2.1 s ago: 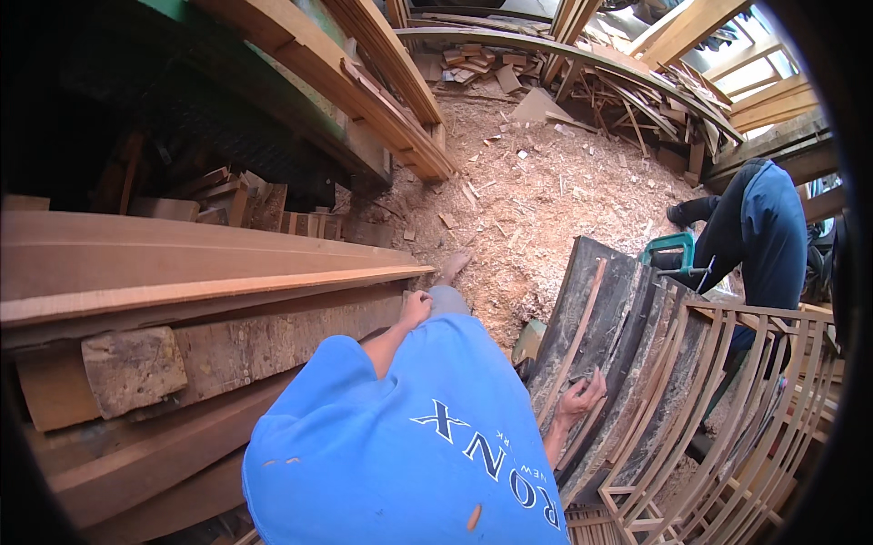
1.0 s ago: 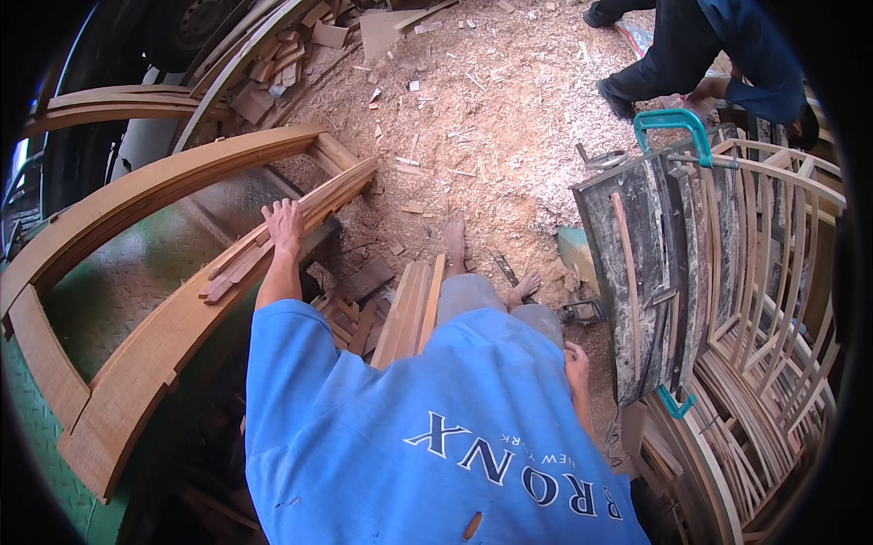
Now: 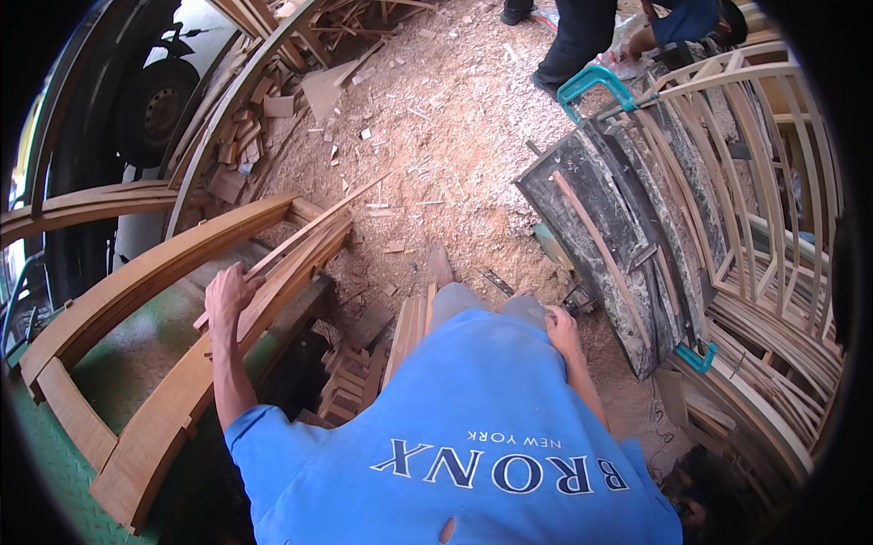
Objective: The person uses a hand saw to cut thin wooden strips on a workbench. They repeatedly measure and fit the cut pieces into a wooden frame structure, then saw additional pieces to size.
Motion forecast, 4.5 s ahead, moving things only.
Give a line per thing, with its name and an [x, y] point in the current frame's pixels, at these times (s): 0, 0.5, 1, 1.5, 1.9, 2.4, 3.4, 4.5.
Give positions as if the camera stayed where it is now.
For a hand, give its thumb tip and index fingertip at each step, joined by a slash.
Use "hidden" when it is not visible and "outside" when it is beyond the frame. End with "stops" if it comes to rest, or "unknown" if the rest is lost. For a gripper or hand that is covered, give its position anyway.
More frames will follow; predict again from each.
long thin wooden strip: [289, 245] [434, 44] [626, 344] [595, 314] [592, 286] [593, 287] [588, 276] [579, 270]
narrow dark hand saw: hidden [663, 304] [663, 304] [663, 304] [663, 304] [663, 304] [653, 381] [661, 409]
left hand: [256, 277]/[242, 275] [348, 282]/[342, 280] [428, 206]/[437, 197] [555, 238]/[554, 232] [541, 210]/[551, 192] [561, 238]/[573, 214] [623, 358]/[626, 351] [625, 364]/[626, 361]
right hand: [547, 318]/[548, 307] [538, 218]/[534, 188] [704, 430]/[719, 405] [638, 393]/[633, 392] [642, 366]/[636, 364] [644, 379]/[644, 377] [617, 409]/[621, 403] [617, 424]/[624, 416]

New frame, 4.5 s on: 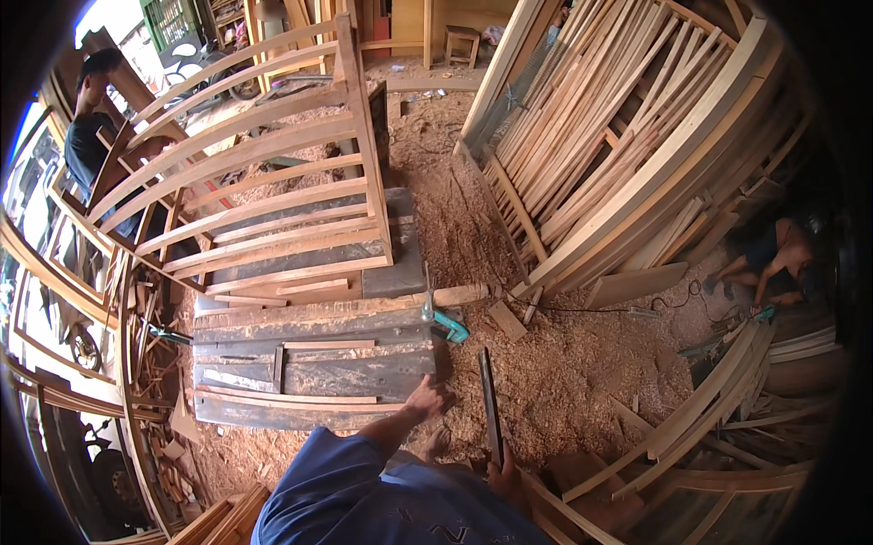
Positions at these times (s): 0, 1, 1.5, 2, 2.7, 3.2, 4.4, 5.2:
narrow dark hand saw: [491, 411] [489, 426] [497, 423] [481, 424] [461, 422] [459, 418] [452, 405] [455, 406]
left hand: [449, 405]/[455, 400] [430, 407]/[430, 403] [437, 403]/[440, 400] [440, 406]/[448, 397] [445, 406]/[447, 391] [439, 413]/[449, 398] [442, 419]/[451, 392] [442, 425]/[451, 401]
right hand: [492, 463]/[504, 441] [479, 470]/[493, 446] [491, 472]/[504, 450] [490, 477]/[500, 450] [472, 476]/[485, 445] [470, 472]/[482, 441] [470, 468]/[480, 435] [466, 464]/[475, 432]

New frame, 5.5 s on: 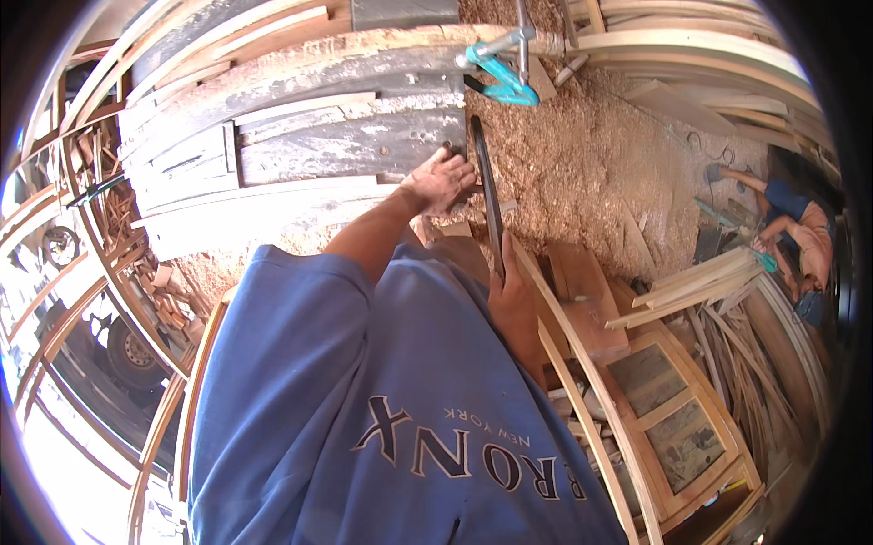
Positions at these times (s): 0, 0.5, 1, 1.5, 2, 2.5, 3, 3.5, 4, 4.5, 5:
long thin wooden strip: [300, 198] [305, 198] [305, 198] [306, 196] [307, 198] [284, 183] [277, 196] stops
shorter thin wooden strip: [254, 191] [254, 191] [254, 191] [254, 191] [254, 191] [254, 191] [254, 191] [262, 184] [254, 189] [311, 191] [317, 184]
narrow dark hand saw: [491, 202] [488, 197] [489, 205] [494, 237] [526, 255] [500, 195] [349, 125] [337, 123] stops
left hand: [455, 202]/[467, 176] [453, 203]/[464, 178] [450, 213]/[469, 170] [447, 212]/[466, 175] [455, 206]/[473, 172] [477, 187]/[488, 175] [293, 234]/[295, 223] [216, 203]/[211, 186] [209, 202]/[214, 192] [288, 214]/[284, 196] [295, 205]/[297, 187]
right hand: [496, 281]/[511, 239] [493, 282]/[510, 243] [493, 289]/[511, 245] [496, 310]/[512, 267] [514, 328]/[536, 296] [530, 273]/[542, 257] [414, 136]/[403, 112] [365, 177]/[360, 167] [373, 179]/[370, 163] [465, 180]/[475, 160] [484, 165]/[493, 162]

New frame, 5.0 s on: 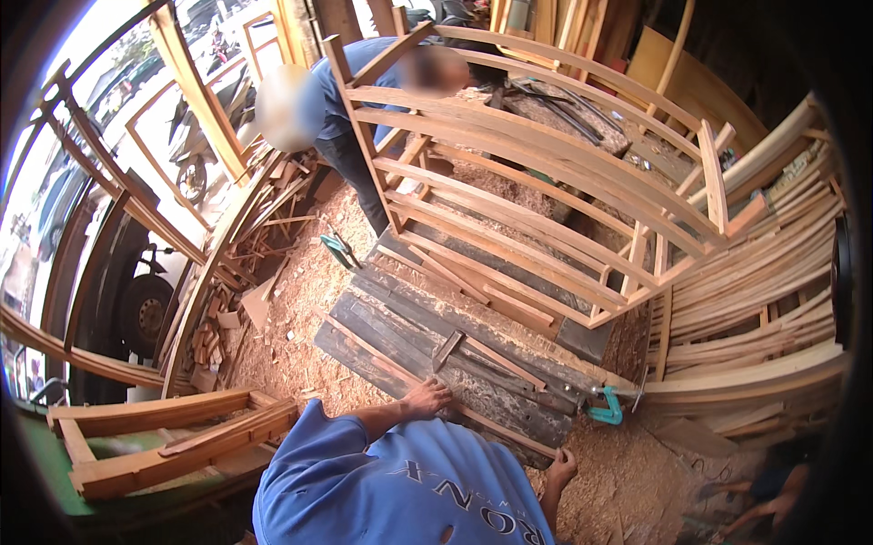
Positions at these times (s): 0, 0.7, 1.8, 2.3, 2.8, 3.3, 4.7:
left hand: [441, 409]/[451, 400] [457, 409]/[465, 401] stops

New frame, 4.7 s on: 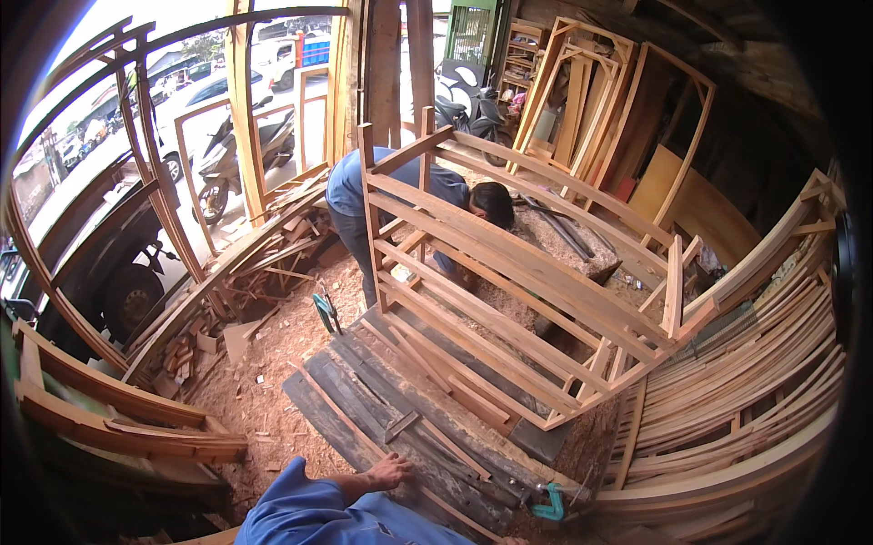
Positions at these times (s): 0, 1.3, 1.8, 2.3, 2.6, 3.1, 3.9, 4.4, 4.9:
shorter thin wooden strip: [416, 485] [420, 491] [424, 491] [401, 464] [392, 458] [402, 458] stops
left hand: [398, 479]/[412, 476] [404, 480]/[413, 474] [410, 482]/[417, 476] [417, 482]/[419, 479] [393, 465]/[399, 462] [391, 460]/[395, 457] stops
right hand: [501, 529]/[508, 528] [504, 541]/[508, 542] [495, 536]/[506, 531] [441, 503]/[445, 498] [445, 504]/[447, 500] [432, 476]/[439, 467] [364, 397]/[369, 397] [353, 406]/[357, 406] [383, 402]/[388, 390]

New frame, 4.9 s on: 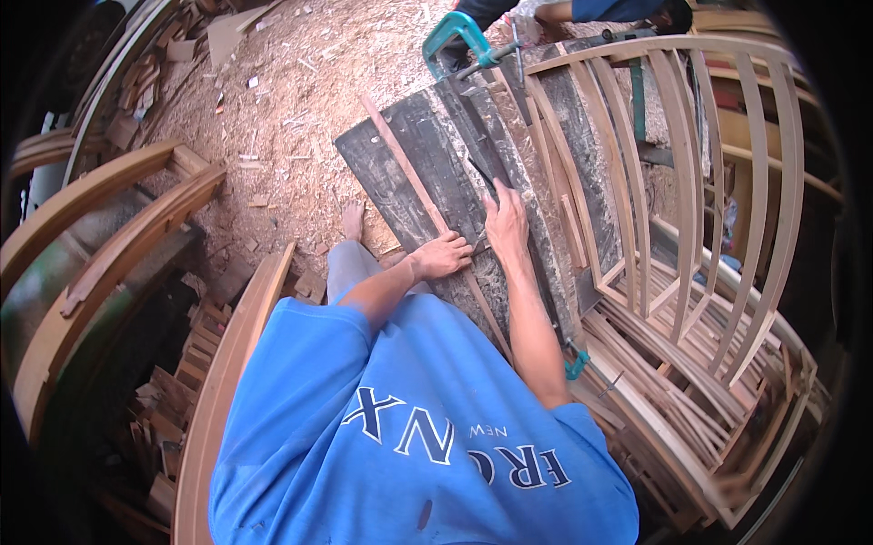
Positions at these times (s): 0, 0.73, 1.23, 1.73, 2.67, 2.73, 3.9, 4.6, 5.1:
long thin wooden strip: [446, 234] [443, 249] [440, 250] [496, 188] [566, 428] [552, 415] [472, 363] [476, 347] [471, 332]
shorter thin wooden strip: [454, 248] [461, 221] [463, 228] stops
narrow dark hand saw: [510, 283] [510, 283] [510, 283] [510, 283] [510, 283] [510, 283] [515, 316] [480, 444] [499, 425]
left hand: [459, 264]/[465, 261] [431, 166]/[445, 159] [395, 238]/[391, 229] [518, 267]/[521, 256] [565, 463]/[575, 456] [550, 445]/[562, 438] [463, 374]/[481, 363] [479, 357]/[491, 356] [475, 349]/[493, 351]
right hand: [487, 203]/[496, 186] [479, 272]/[491, 262] [450, 282]/[459, 275] [468, 308]/[479, 312] [480, 370]/[487, 365] [482, 360]/[491, 354] [500, 357]/[514, 353] [447, 439]/[453, 435] [461, 434]/[467, 428]

